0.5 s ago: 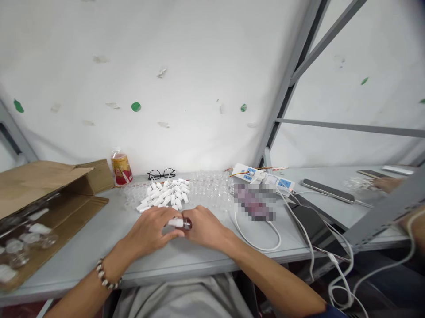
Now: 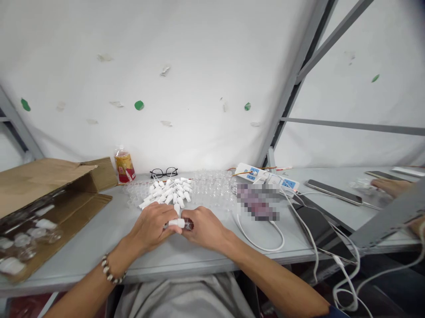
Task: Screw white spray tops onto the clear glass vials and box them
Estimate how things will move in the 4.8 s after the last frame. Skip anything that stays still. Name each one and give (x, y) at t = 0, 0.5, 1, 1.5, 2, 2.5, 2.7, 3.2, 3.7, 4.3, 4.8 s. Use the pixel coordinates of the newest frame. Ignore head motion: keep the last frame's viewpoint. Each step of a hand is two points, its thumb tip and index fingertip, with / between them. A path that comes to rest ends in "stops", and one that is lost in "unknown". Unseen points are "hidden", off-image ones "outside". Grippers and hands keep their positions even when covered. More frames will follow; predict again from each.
clear glass vial: (189, 225) (188, 224) (190, 219) (196, 220) (197, 221) (200, 222) (199, 220) (195, 219) (197, 213) (190, 183) (191, 186)
white spray top: (177, 223) (176, 221) (161, 206) (180, 214) (181, 217) (184, 217) (183, 215) (181, 216) (182, 210) (177, 185) (177, 184)
left hand: (183, 231)/(174, 227) (179, 222)/(180, 219) (157, 196)/(152, 217) (180, 219)/(181, 216) (181, 222)/(184, 218) (180, 222)/(188, 215) (182, 222)/(185, 221) (180, 223)/(181, 225) (184, 216)/(180, 218) (178, 185)/(170, 197) (178, 183)/(170, 198)
right hand: (183, 229)/(185, 230) (183, 228)/(186, 229) (180, 218)/(188, 224) (179, 220)/(187, 226) (182, 218)/(181, 222) (184, 218)/(190, 229) (185, 217)/(188, 227) (182, 218)/(192, 228) (183, 209)/(198, 223) (174, 183)/(192, 192) (176, 185)/(185, 193)

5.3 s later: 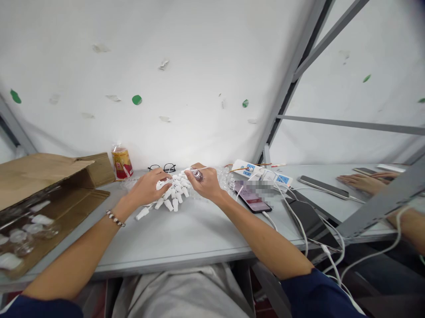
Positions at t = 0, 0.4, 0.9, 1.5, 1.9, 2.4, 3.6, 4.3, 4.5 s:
clear glass vial: (197, 175) (193, 180) (192, 182) (191, 182) (191, 183) (189, 184) (189, 185) (188, 187) (185, 187)
white spray top: (187, 173) (183, 177) (181, 178) (180, 179) (180, 180) (178, 182) (178, 183) (176, 184) (172, 185)
left hand: (171, 183)/(172, 179) (167, 187)/(170, 186) (176, 199)/(177, 194) (137, 172)/(136, 174) (121, 191)/(120, 193) (127, 187)/(123, 186) (123, 193)/(126, 187) (147, 185)/(138, 183) (166, 188)/(163, 183)
right hand: (186, 172)/(189, 177) (181, 177)/(190, 186) (180, 179)/(190, 188) (179, 180)/(189, 188) (179, 182)/(189, 189) (178, 183)/(189, 190) (177, 184)/(186, 190) (175, 187)/(185, 191) (173, 188)/(178, 190)

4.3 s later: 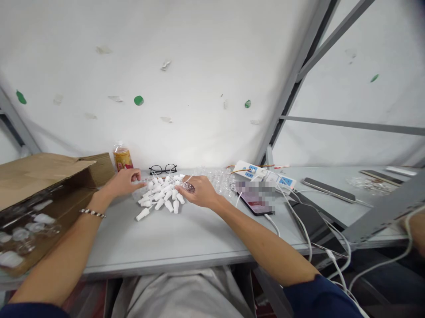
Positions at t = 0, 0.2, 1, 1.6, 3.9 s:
clear glass vial: (189, 187) (186, 188) (195, 174) (217, 157) hidden
white spray top: (177, 185) (172, 186) (158, 182) (156, 185) hidden
left hand: (148, 185)/(138, 183) (167, 189)/(163, 183) (159, 187)/(158, 184) (161, 188)/(160, 184) (80, 200)/(81, 189)
right hand: (176, 187)/(185, 192) (173, 188)/(179, 191) (190, 174)/(190, 171) (213, 153)/(212, 152) (206, 181)/(220, 181)

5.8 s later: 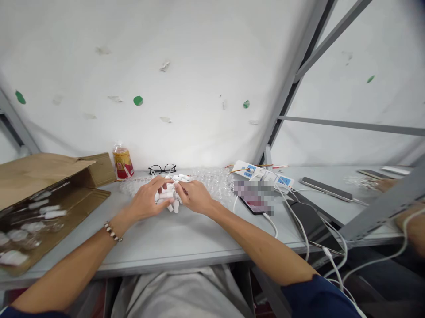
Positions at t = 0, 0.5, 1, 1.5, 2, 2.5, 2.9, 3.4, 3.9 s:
clear glass vial: (178, 193) (184, 188) (182, 191) (183, 197) (185, 203) (194, 183) (193, 186) (193, 187) (185, 192)
white spray top: (166, 195) (154, 183) (171, 186) (171, 190) (177, 194) (185, 182) (183, 185) (181, 184) (170, 188)
left hand: (172, 196)/(172, 190) (149, 173)/(154, 181) (171, 187)/(175, 185) (173, 193)/(173, 195) (178, 195)/(173, 205) (143, 175)/(144, 175) (129, 190)/(125, 191) (128, 191)/(128, 187) (167, 190)/(167, 192)
right hand: (175, 186)/(182, 197) (178, 184)/(174, 188) (170, 186)/(175, 192) (171, 190)/(180, 202) (173, 199)/(185, 206) (183, 183)/(193, 191) (180, 188)/(196, 191) (180, 188)/(194, 193) (171, 195)/(178, 193)

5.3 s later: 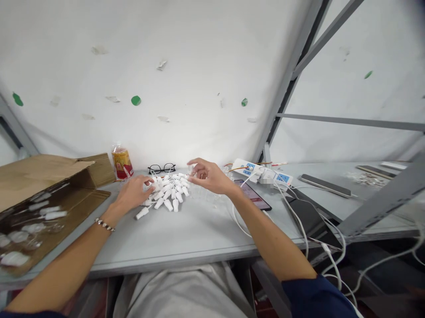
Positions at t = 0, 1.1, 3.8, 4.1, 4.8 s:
clear glass vial: (195, 171) (203, 190) hidden hidden hidden
white spray top: hidden hidden hidden (89, 186) (103, 171)
right hand: (189, 180)/(188, 167) (205, 201)/(200, 193) (184, 194)/(193, 196) stops

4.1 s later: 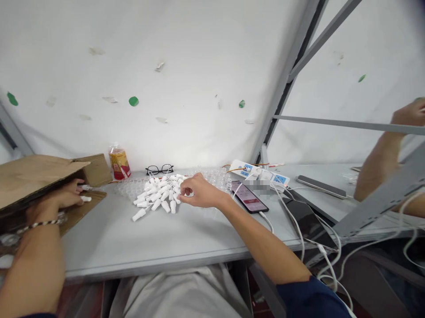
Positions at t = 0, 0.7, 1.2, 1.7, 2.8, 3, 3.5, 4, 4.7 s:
clear glass vial: hidden (91, 176) (144, 187) (173, 196) (174, 193) (175, 193) (179, 194) (175, 190) (180, 181)
white spray top: (86, 187) (100, 173) (154, 186) (162, 192) (154, 184) (155, 186) (158, 192) (156, 188) (142, 182)
left hand: (85, 200)/(86, 187) (106, 179)/(102, 177) (161, 189)/(156, 186) (167, 194)/(166, 196) (153, 179)/(144, 195) (156, 179)/(146, 195) (162, 190)/(155, 200) (161, 193)/(162, 184) (145, 177)/(142, 181)
right hand: (179, 198)/(189, 200) (179, 198)/(189, 200) (168, 201)/(169, 188) (169, 203)/(172, 197) (165, 200)/(170, 193) (167, 199)/(172, 191) (172, 198)/(170, 172) (174, 198)/(167, 175) (175, 187)/(175, 179)

